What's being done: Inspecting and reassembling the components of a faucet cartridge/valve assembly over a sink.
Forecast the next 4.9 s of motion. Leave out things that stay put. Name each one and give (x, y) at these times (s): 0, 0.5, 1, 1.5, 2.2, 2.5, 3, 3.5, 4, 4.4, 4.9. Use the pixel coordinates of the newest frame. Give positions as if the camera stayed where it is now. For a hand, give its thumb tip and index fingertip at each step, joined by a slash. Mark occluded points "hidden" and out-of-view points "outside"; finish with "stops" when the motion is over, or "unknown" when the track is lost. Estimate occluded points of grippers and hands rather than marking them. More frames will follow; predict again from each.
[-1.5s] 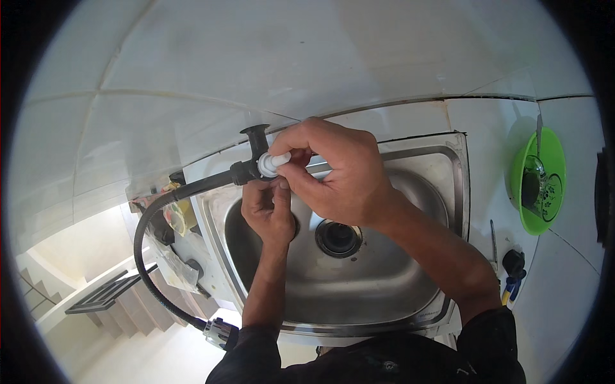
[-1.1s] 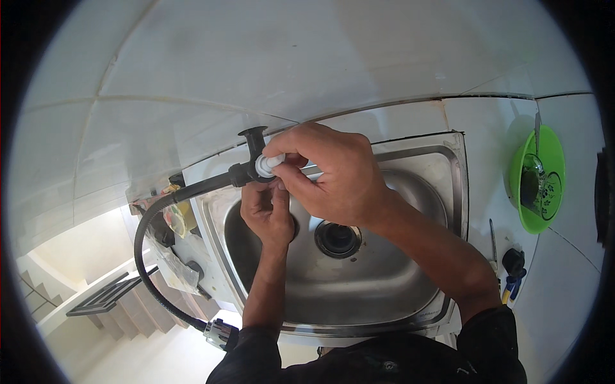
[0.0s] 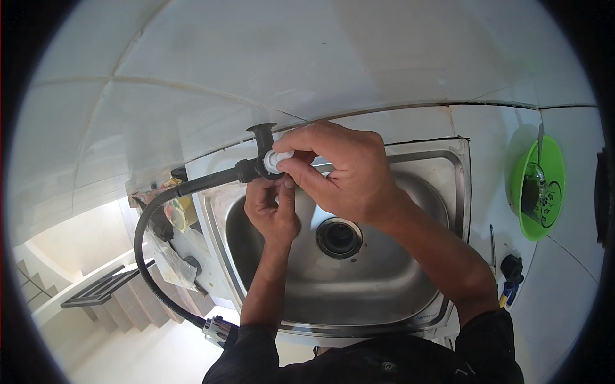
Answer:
white plastic faucet cartridge: (277, 160) (275, 163) (292, 151) (311, 148) (305, 153) (292, 157) (279, 162) (278, 163) (282, 159) (277, 162) (276, 160)
right hand: (291, 161)/(287, 149) (289, 163)/(284, 148) (307, 147)/(303, 134) (327, 141)/(325, 121) (324, 148)/(319, 128) (312, 158)/(306, 138) (296, 163)/(292, 148) (295, 166)/(289, 149) (298, 162)/(295, 144) (291, 166)/(289, 150) (295, 161)/(289, 144)

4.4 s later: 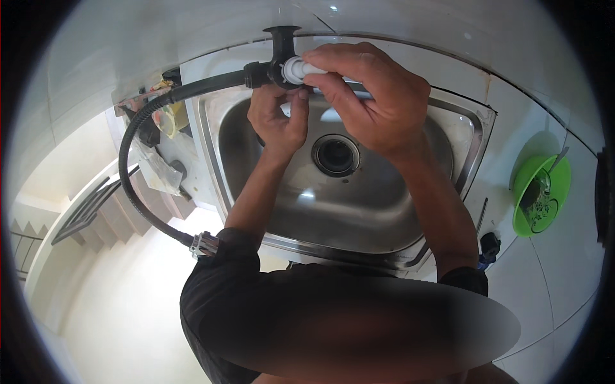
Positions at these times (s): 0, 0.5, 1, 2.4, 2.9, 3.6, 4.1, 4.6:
white plastic faucet cartridge: (298, 70) (298, 68) hidden (293, 70) (292, 69) (412, 64) (414, 48) (356, 160)
left hand: (302, 91)/(294, 89) (303, 90)/(295, 88) (302, 92)/(296, 87) (302, 92)/(295, 91) (301, 91)/(294, 90) (305, 92)/(299, 82) (306, 228)/(294, 218) (289, 271)/(280, 263)

